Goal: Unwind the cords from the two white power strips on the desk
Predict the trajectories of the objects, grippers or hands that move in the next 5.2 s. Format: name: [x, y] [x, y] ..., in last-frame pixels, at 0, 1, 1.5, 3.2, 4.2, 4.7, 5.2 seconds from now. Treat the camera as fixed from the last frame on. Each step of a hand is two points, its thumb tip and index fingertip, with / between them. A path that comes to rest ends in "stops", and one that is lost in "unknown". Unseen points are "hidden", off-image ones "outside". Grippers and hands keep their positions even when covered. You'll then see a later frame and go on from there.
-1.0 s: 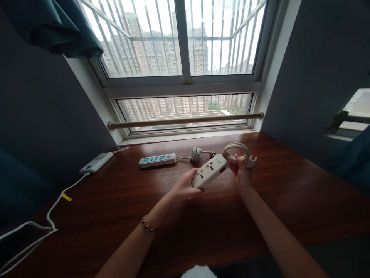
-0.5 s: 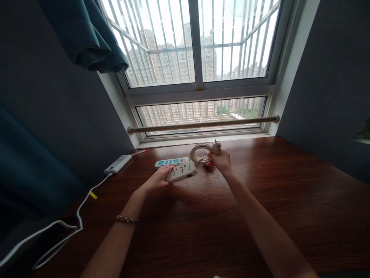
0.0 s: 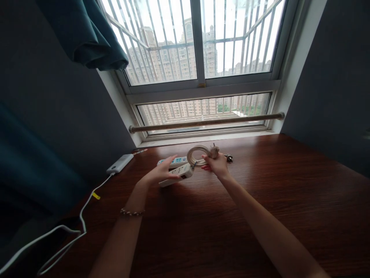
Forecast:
coiled beige power cord with plug: [200, 156] [193, 151] [194, 151] [206, 161] [208, 171] [205, 173] [205, 173]
left hand: [182, 172]/[182, 151] [196, 145]/[193, 146] unknown
right hand: [201, 155]/[206, 159] [201, 156]/[201, 146] [201, 158]/[198, 148] [216, 145]/[217, 145] [220, 165]/[219, 159] [219, 171]/[215, 163] [215, 174]/[211, 167]

